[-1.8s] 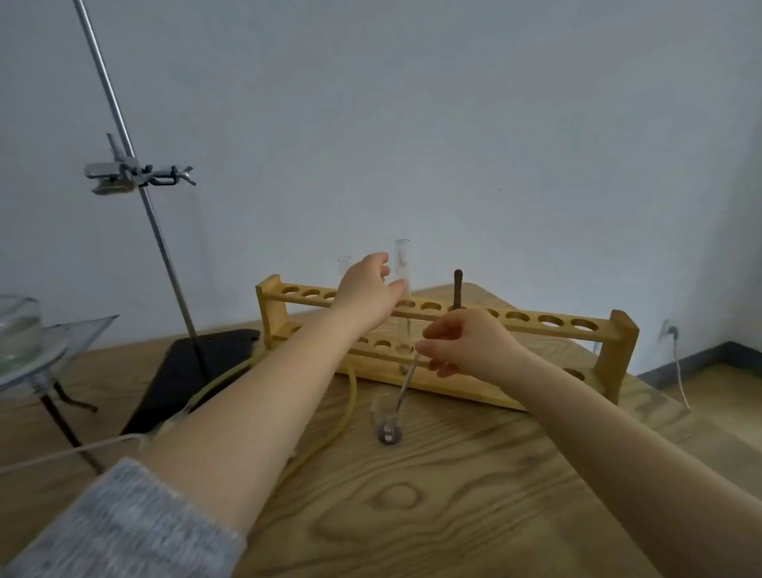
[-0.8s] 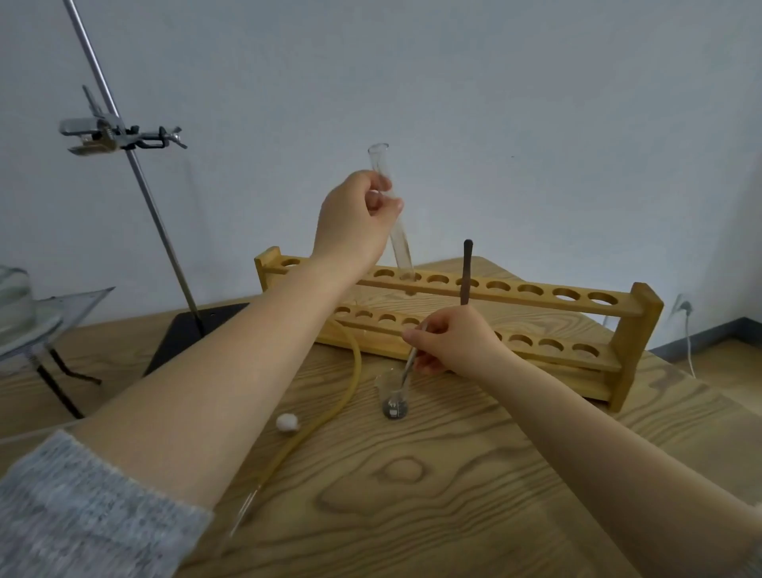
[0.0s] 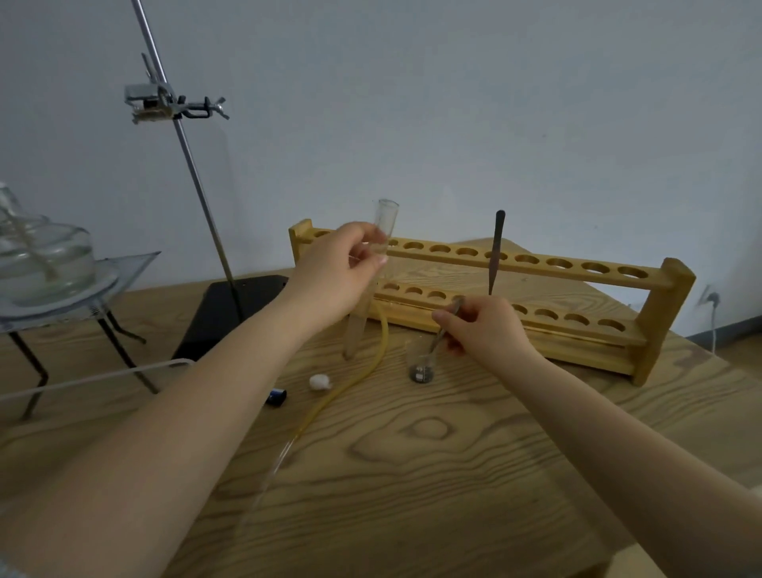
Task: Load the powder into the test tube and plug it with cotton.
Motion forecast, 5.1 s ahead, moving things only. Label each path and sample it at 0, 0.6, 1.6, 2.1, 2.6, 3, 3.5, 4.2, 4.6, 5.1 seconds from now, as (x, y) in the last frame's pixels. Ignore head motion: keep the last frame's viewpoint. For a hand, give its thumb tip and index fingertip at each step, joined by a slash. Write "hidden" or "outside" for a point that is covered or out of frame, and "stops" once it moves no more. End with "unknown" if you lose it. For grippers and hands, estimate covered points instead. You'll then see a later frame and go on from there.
glass test tube: (369, 280) (380, 319) (393, 326) (395, 326) (395, 327) (385, 325) (381, 327) (380, 336) (381, 334) (378, 321)
metal spatula: (439, 336) (434, 341) (436, 340) (441, 339) (449, 334) (453, 331) (459, 325) (462, 309) (448, 303) (435, 284)
left hand: (385, 249)/(388, 230) (401, 320)/(414, 298) (420, 368)/(416, 312) (420, 363)/(416, 310) (417, 366)/(414, 314) (404, 355)/(405, 312) (397, 333)/(400, 318) (397, 339)/(399, 327) (406, 335)/(405, 320) (399, 323)/(401, 321)
right hand: (434, 310)/(436, 317) (429, 317)/(429, 318) (433, 317)/(436, 320) (438, 315)/(442, 319) (451, 307)/(454, 311) (460, 308)/(460, 317) (469, 305)/(469, 315) (474, 293)/(475, 301) (460, 281)/(457, 290) (446, 262)/(445, 264)

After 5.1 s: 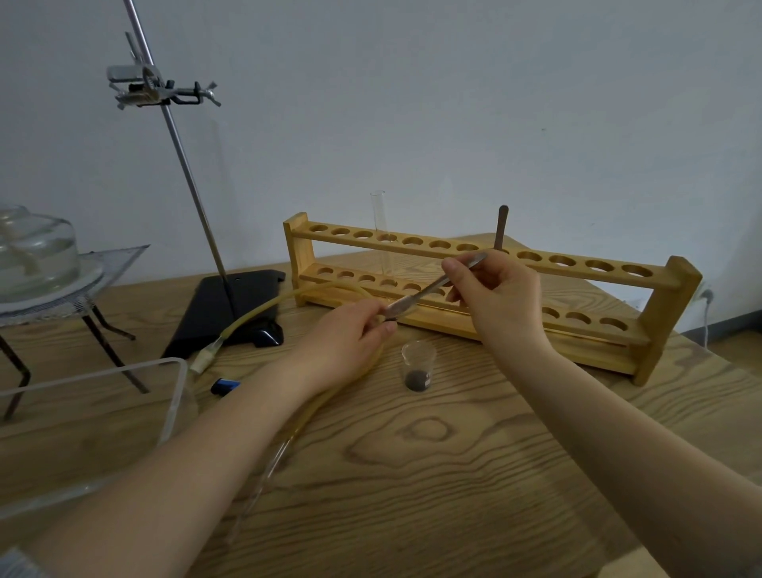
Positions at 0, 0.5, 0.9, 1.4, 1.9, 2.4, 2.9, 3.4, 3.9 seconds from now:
glass test tube: (376, 319) (372, 315) (369, 313) (374, 305) (385, 295) (380, 291) (348, 297) (289, 310) (270, 328)
metal spatula: (437, 282) (463, 292) (437, 332) (436, 341) stops
metal tweezers: (499, 238) (499, 238) (499, 238) (499, 238) (499, 238) (499, 237) (465, 201) (347, 275) (306, 341)
left hand: (398, 321)/(400, 319) (387, 316)/(390, 296) (384, 312)/(388, 291) (390, 305)/(394, 280) (401, 298)/(403, 270) (399, 291)/(401, 265) (377, 275)/(380, 251) (309, 264)/(314, 242) (288, 286)/(295, 258)
right hand: (448, 259)/(447, 262) (479, 261)/(474, 263) (435, 300)/(435, 300) (435, 299)/(449, 283) (487, 250)/(513, 222) (497, 226)/(499, 222) (465, 198)/(464, 187) (350, 270)/(351, 264) (318, 327)/(318, 323)

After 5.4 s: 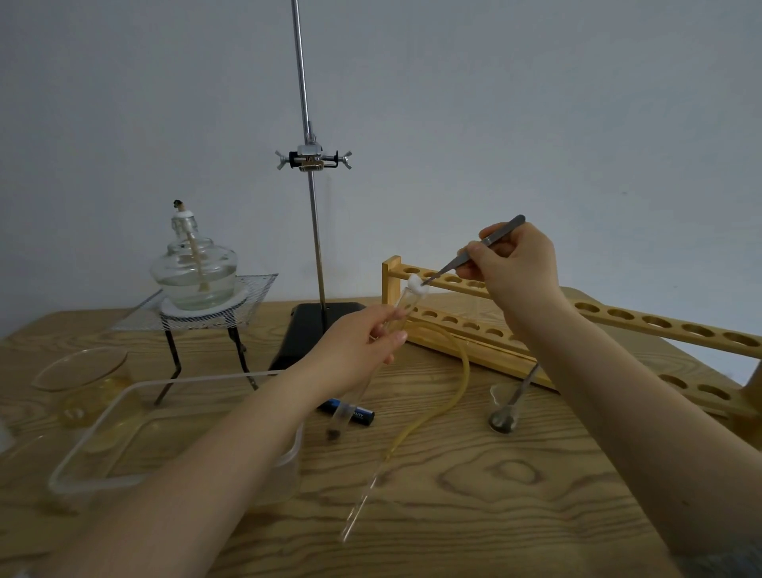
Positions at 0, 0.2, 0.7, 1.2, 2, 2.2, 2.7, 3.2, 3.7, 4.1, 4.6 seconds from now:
glass test tube: (374, 362) (374, 365) (373, 365) (377, 366) (370, 368) (368, 366) (379, 360) (416, 344) (414, 344) (415, 344) (403, 344)
metal tweezers: (474, 250) (468, 256) (452, 275) (461, 269) (449, 320) (429, 348) (477, 296) (526, 268) (506, 285) (502, 288) (493, 283)
white cotton ball: (416, 284) (414, 297) (409, 314) (411, 318) (395, 313) (392, 310) (404, 305) (443, 292) (440, 296) (437, 296) (423, 291)
left hand: (405, 331)/(410, 305) (405, 333)/(410, 307) (411, 335)/(415, 313) (413, 337)/(418, 312) (403, 329)/(406, 314) (399, 328)/(401, 320) (411, 322)/(413, 306) (454, 308)/(456, 292) (450, 311)/(449, 293) (446, 311)/(444, 291) (434, 308)/(434, 291)
right hand: (473, 241)/(480, 233) (468, 250)/(473, 239) (450, 269)/(455, 261) (463, 260)/(468, 251) (440, 316)/(446, 310) (426, 344)/(424, 335) (485, 280)/(493, 267) (540, 252)/(538, 239) (511, 270)/(514, 244) (502, 279)/(511, 245) (491, 282)/(500, 248)

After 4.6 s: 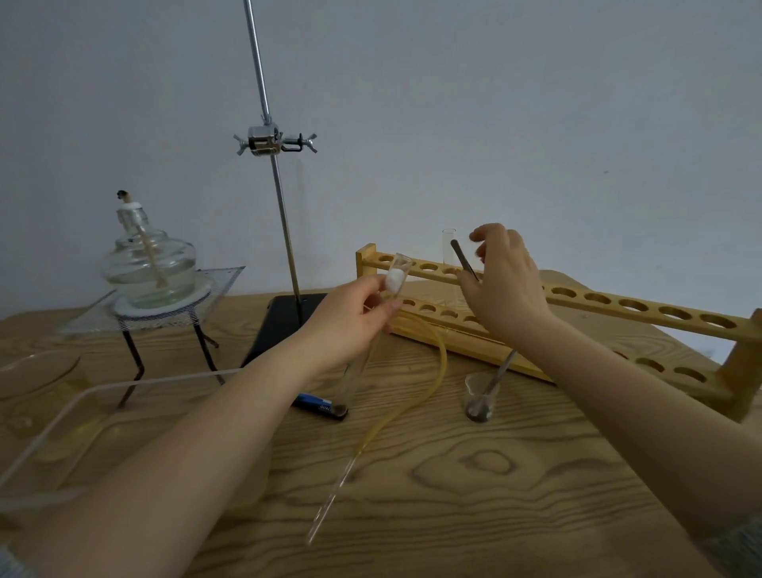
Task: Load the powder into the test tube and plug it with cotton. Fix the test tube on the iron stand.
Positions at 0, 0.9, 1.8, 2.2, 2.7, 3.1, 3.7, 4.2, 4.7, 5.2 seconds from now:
glass test tube: (371, 337) (306, 319) (286, 309) (287, 312) (292, 316) (306, 312) (308, 323) (300, 326) (299, 318) (297, 316)
metal tweezers: (468, 269) (439, 255) stops
white cotton ball: (394, 280) (316, 261) (295, 266) (298, 263) (304, 265) (329, 270) (348, 285) (353, 301) stops
yellow rubber tubing with stopper and glass tip: (444, 358) (444, 358) (444, 358) (433, 349) (423, 370) (424, 366) (433, 370) (438, 375) stops
left hand: (403, 299)/(404, 280) (324, 277)/(324, 256) (298, 279)/(305, 266) (302, 277)/(308, 262) (310, 278)/(314, 267) (331, 283)/(334, 268) (349, 296)/(350, 277) (361, 309)/(362, 296) (367, 305)/(367, 302) (366, 301)/(362, 306)
right hand: (464, 268)/(473, 233) (358, 345)/(356, 336) (296, 360)/(285, 344) (295, 356)/(291, 348) (339, 256)/(337, 244) (355, 225)/(353, 222) (367, 254)/(364, 249) (376, 285)/(377, 289) (381, 287)/(384, 296) (378, 290)/(379, 284)

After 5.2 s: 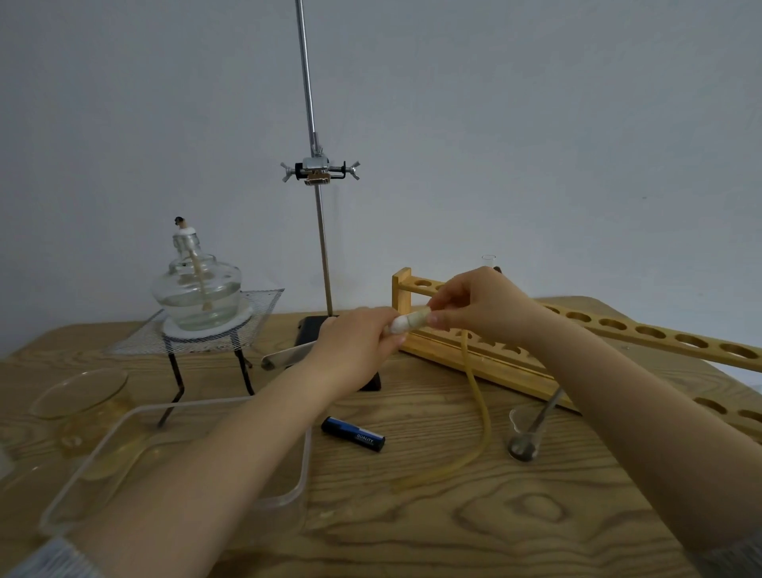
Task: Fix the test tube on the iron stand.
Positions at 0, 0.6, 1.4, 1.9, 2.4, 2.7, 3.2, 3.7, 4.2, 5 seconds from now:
glass test tube: (338, 342) (342, 341) (354, 285) (380, 204) (403, 183) (419, 175) (399, 182) (368, 174) (309, 174) (309, 173)
white cotton ball: (399, 324) (407, 329) (427, 274) (460, 208) (479, 193) (498, 189) (472, 188) (443, 173) (382, 171) (384, 169)
yellow rubber tubing with stopper and glass tip: (485, 414) (487, 414) (489, 399) (502, 376) (557, 374) (564, 373) (554, 372) (521, 353) (490, 337) (476, 307)
left hand: (408, 329)/(403, 334) (417, 332)/(409, 335) (397, 276)/(403, 261) (282, 154)/(284, 129) (296, 168)/(305, 147) (294, 166)/(305, 148) (283, 166)/(302, 148) (269, 155)/(307, 144) (277, 151)/(310, 150) (334, 133)/(308, 159)
right hand: (422, 319)/(422, 312) (426, 329)/(430, 324) (419, 276)/(415, 259) (456, 207)/(447, 197) (476, 190)/(466, 183) (494, 188)/(485, 181) (473, 180)/(465, 171) (439, 160)/(430, 156) (382, 157)/(372, 155) (380, 154)/(370, 156)

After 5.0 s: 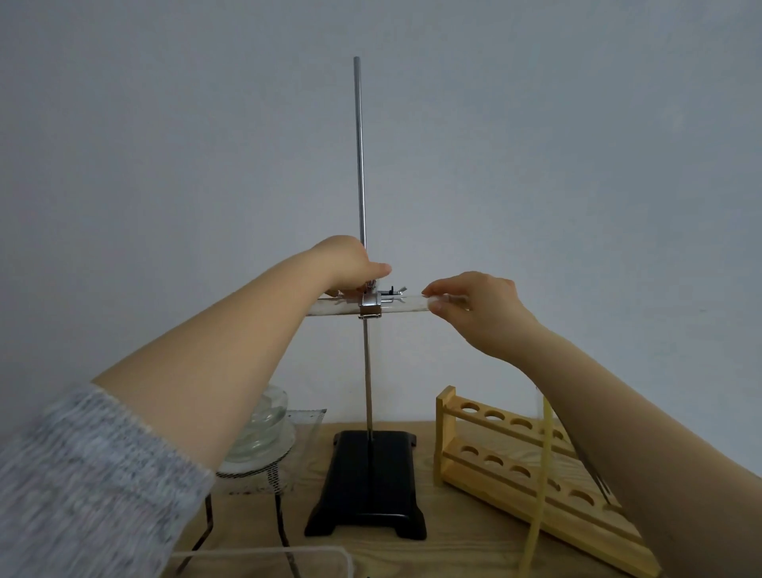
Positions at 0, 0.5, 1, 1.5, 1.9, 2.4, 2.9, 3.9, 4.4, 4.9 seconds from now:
glass test tube: (363, 305) (362, 304) (362, 304) (361, 303) (362, 305) (363, 304) (362, 304) (364, 304) (366, 307) (387, 306)
left hand: (387, 267)/(361, 287) (388, 279)/(368, 289) (389, 274)/(350, 291) (379, 276)/(350, 287) (385, 275)/(362, 281) (382, 269)/(348, 280) (368, 279)/(357, 290) (390, 327)/(360, 280) (375, 317)/(366, 300) (375, 320)/(365, 304)
right hand: (432, 290)/(421, 289) (433, 291)/(420, 291) (433, 293)/(421, 293) (434, 293)/(422, 293) (434, 296)/(422, 294) (433, 299)/(421, 299) (436, 294)/(423, 296) (436, 296)/(424, 296) (437, 289)/(427, 287) (413, 288)/(413, 283)

